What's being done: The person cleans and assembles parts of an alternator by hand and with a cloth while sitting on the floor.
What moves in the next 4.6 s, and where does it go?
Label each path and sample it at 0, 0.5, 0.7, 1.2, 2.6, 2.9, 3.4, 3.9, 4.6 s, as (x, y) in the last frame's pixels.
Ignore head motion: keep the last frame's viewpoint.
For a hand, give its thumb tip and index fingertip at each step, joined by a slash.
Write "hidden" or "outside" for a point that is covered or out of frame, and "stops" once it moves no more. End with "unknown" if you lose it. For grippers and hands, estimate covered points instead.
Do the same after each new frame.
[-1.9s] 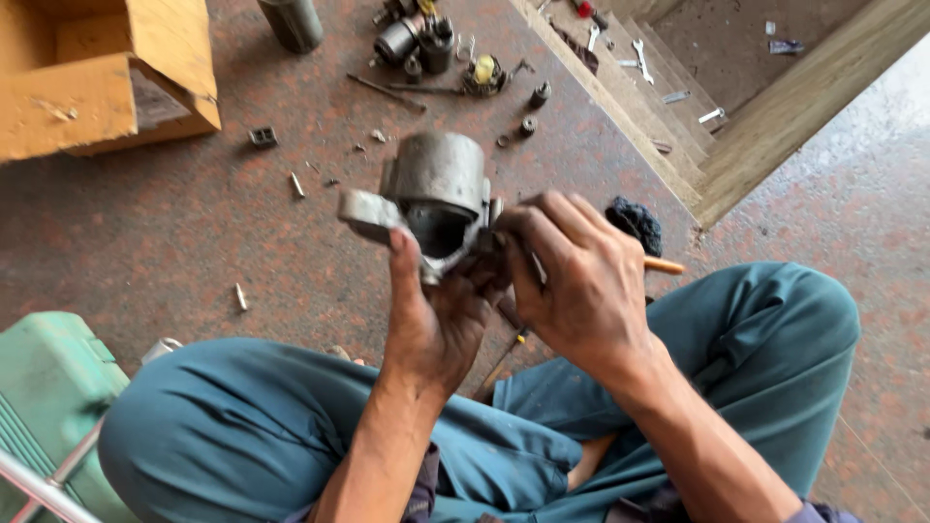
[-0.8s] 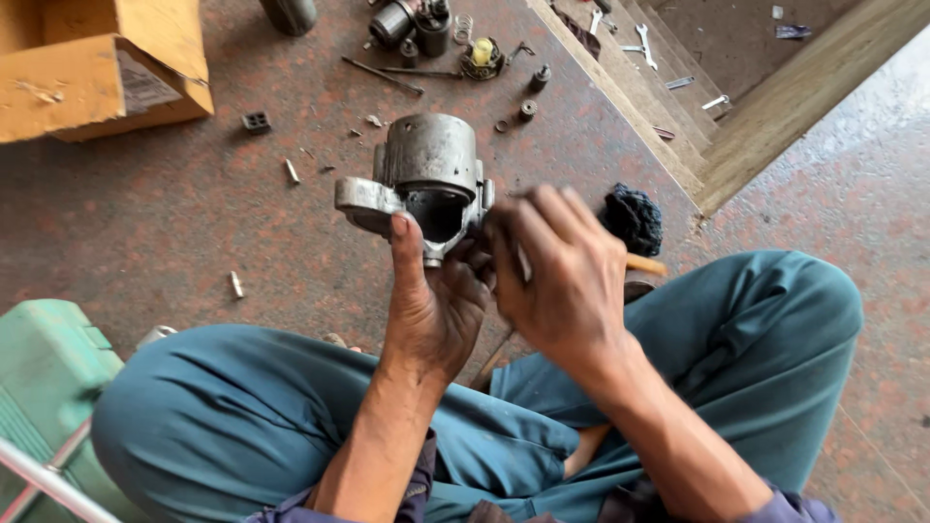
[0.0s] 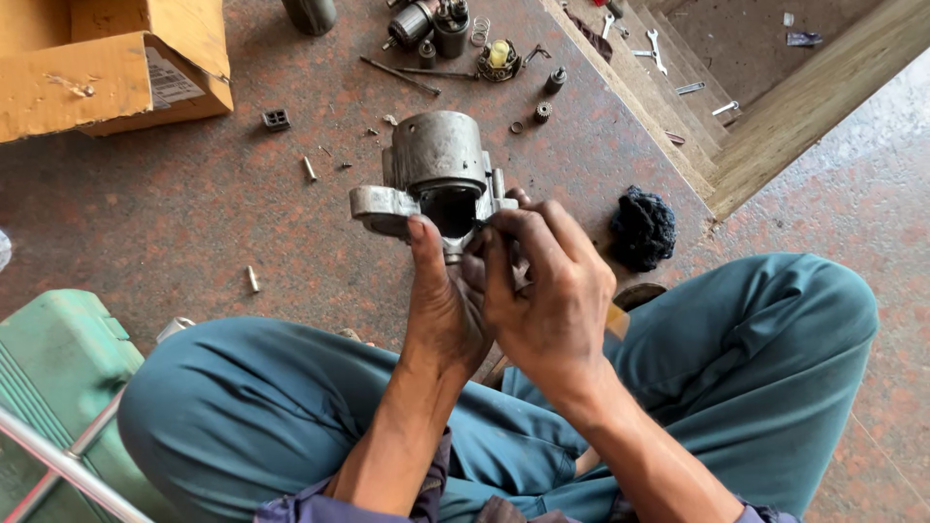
grey cast metal housing: (434, 182) (424, 180) (436, 184) (472, 200) (466, 180) (467, 174) (457, 177) (474, 205) (514, 235)
orange-handled scraping knife: (613, 317) (607, 222) (571, 258) (588, 246) (533, 257) (525, 245) (517, 248) (543, 246) (573, 293)
left hand: (407, 229)/(493, 193) (389, 226)/(465, 181) (404, 232)/(472, 185) (421, 231)/(481, 199) (428, 222)/(500, 193) (425, 231)/(507, 202) (422, 233)/(496, 197) (437, 205)/(445, 187) (441, 203)/(490, 221)
right hand: (493, 241)/(499, 228) (563, 211)/(562, 207) (539, 224)/(545, 216) (549, 213)/(554, 205) (483, 219)/(490, 205) (479, 201)/(489, 192) (477, 206)/(485, 200) (548, 204)/(548, 192) (574, 184)/(566, 193)

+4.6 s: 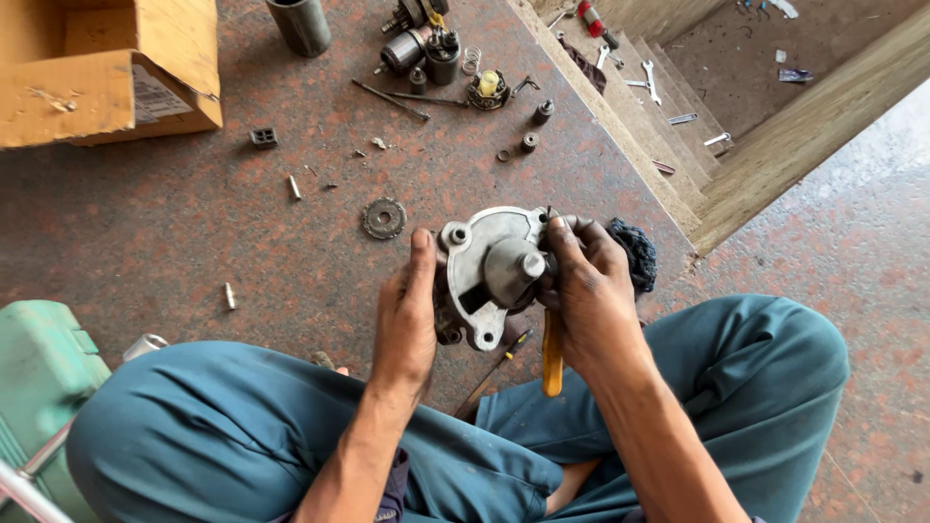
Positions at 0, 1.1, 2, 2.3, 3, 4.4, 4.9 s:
grey cast metal housing: (494, 270) (496, 300) (498, 287) (481, 261) (448, 263) (444, 244) (434, 255)
orange-handled scraping knife: (552, 331) (622, 283) (625, 270) (572, 359) (540, 394) (552, 314) (559, 323)
left hand: (417, 238)/(472, 254) (455, 273)/(500, 266) (409, 256)/(500, 250) (404, 255)/(483, 228) (357, 250)/(435, 212) (378, 238)/(431, 212) (407, 246)/(402, 238)
right hand: (557, 220)/(550, 229) (553, 248)/(552, 233) (594, 237)/(597, 227) (497, 296)/(500, 275) (482, 349)/(485, 334) (514, 296)/(507, 275) (498, 292)/(483, 266)

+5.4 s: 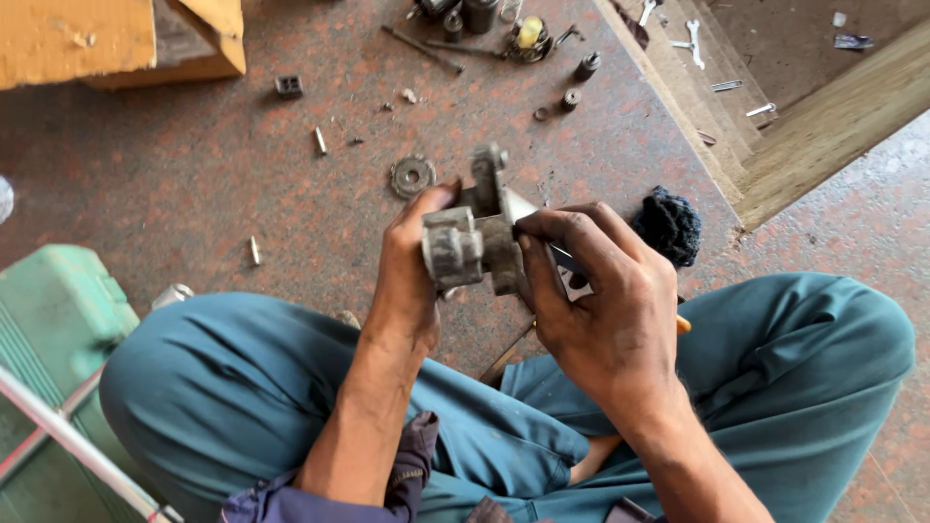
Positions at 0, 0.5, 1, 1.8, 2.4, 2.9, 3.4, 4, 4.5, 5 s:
grey cast metal housing: (477, 235) (500, 222) (481, 255) (482, 258) (486, 255) (484, 249) (478, 251) (477, 259) stops
orange-handled scraping knife: (575, 267) (558, 362) (579, 303) (639, 359) (645, 361) (631, 357) (628, 352) (635, 356) (547, 300) (541, 305)
left hand: (438, 188)/(470, 183) (439, 192)/(479, 182) (445, 189)/(457, 225) (450, 200)/(454, 230) (450, 205)/(455, 233) (441, 196)/(450, 229) (437, 198)/(447, 245) (399, 205)/(455, 221) (411, 221)/(453, 229) (415, 224)/(453, 230)
right hand: (533, 242)/(530, 222) (541, 239)/(532, 245) (537, 264)/(540, 261) (501, 267)/(507, 254) (513, 262)/(516, 251) (489, 290)/(492, 280) (496, 274)/(501, 260) (503, 269)/(510, 260) (495, 262)/(504, 263) (495, 258)/(509, 258)

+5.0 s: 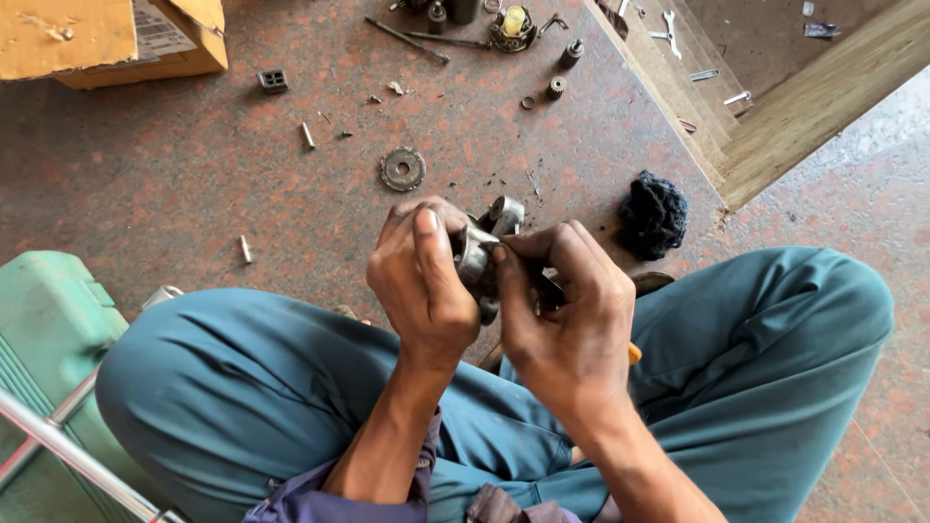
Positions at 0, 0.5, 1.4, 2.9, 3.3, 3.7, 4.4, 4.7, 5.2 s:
grey cast metal housing: (482, 250) (479, 251) (488, 258) (494, 274) (499, 283) (498, 302) (503, 298) (504, 293) (498, 262)
orange-handled scraping knife: (552, 291) (635, 341) (647, 346) (643, 315) (650, 288) (648, 267) (653, 270) (575, 280) (644, 329)
left hand: (424, 214)/(459, 221) (423, 207)/(460, 227) (429, 208)/(467, 222) (447, 194)/(490, 234) (454, 187)/(496, 234) (466, 186)/(502, 251) (457, 183)/(504, 256) (453, 187)/(505, 259) (452, 195)/(509, 247)
right hand: (504, 246)/(519, 245) (502, 249)/(516, 245) (511, 251)/(525, 254) (512, 262)/(516, 248) (519, 257)/(519, 243) (519, 268)/(517, 253) (529, 261)/(526, 249) (529, 254)/(528, 242) (509, 264)/(509, 251)

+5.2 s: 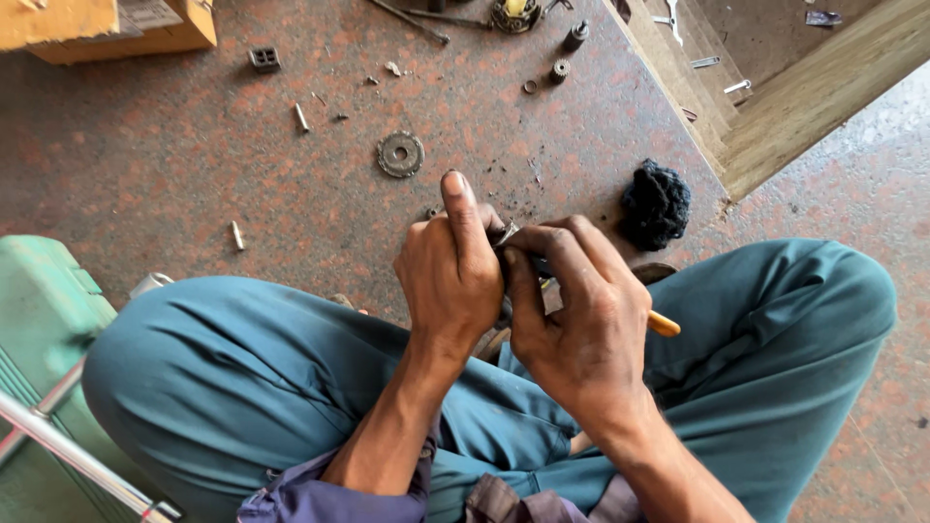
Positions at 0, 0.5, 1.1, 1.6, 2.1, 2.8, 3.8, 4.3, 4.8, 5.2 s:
grey cast metal housing: (500, 250) (497, 236) (494, 232) (495, 231) (498, 240) (503, 249) (505, 241) (501, 242) (498, 238) (489, 247)
orange-handled scraping knife: (654, 321) (651, 331) (642, 340) (649, 334) (654, 323) (594, 285) (652, 357) (659, 356) (637, 349) (641, 330)
left hand: (455, 178)/(511, 235) (438, 182)/(494, 228) (436, 184)/(478, 212) (441, 193)/(477, 222) (439, 185)/(489, 229) (425, 188)/(485, 214) (420, 197)/(491, 227) (416, 195)/(484, 232) (403, 189)/(477, 241) (394, 187)/(478, 243)
right hand: (514, 252)/(515, 239) (514, 246)/(519, 235) (506, 249)/(511, 238) (516, 245)/(522, 234) (509, 262)/(505, 248) (531, 264)/(526, 248) (512, 282)/(517, 268) (528, 258)/(537, 246) (508, 267)/(515, 252) (515, 257)/(523, 242)

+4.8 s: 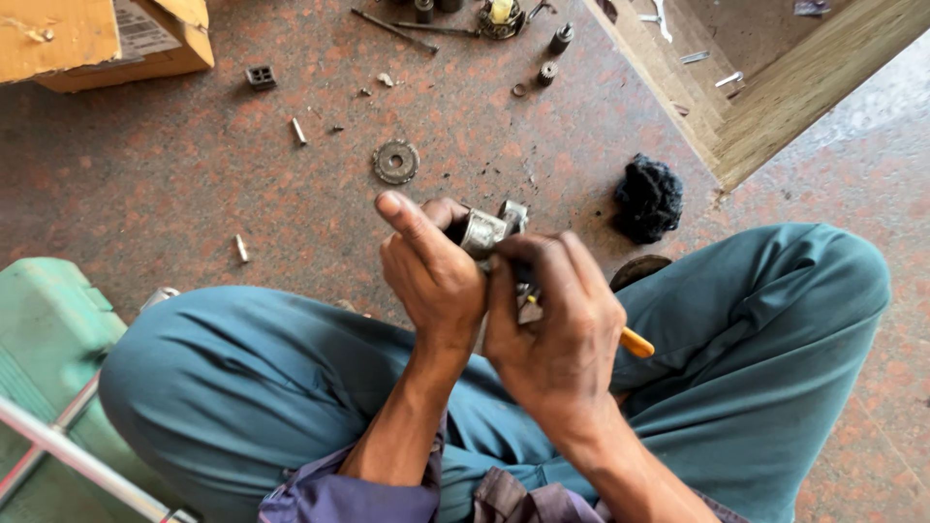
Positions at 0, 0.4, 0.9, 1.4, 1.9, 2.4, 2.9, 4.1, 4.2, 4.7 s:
grey cast metal housing: (490, 237) (481, 246) (486, 281) (497, 293) (497, 290) (502, 283) (508, 260) (501, 241) (500, 242) (483, 225)
orange-handled scraping knife: (628, 338) (631, 319) (652, 320) (697, 279) (691, 281) (677, 337) (657, 364) (568, 293) (567, 292) (525, 283)
left hand: (393, 194)/(471, 241) (385, 192)/(472, 243) (410, 166)/(489, 252) (429, 168)/(503, 254) (436, 170)/(503, 253) (455, 204)/(485, 215) (450, 213)/(481, 238) (447, 220)/(486, 223) (446, 220)/(486, 228) (419, 197)/(462, 214)
right hand: (498, 264)/(504, 249) (505, 254)/(511, 239) (511, 253)/(517, 235) (541, 272)/(535, 248) (537, 259)/(537, 243) (535, 265)/(541, 254) (532, 274)/(540, 274) (521, 262)/(534, 263) (524, 261)/(530, 264) (517, 270)/(510, 238)

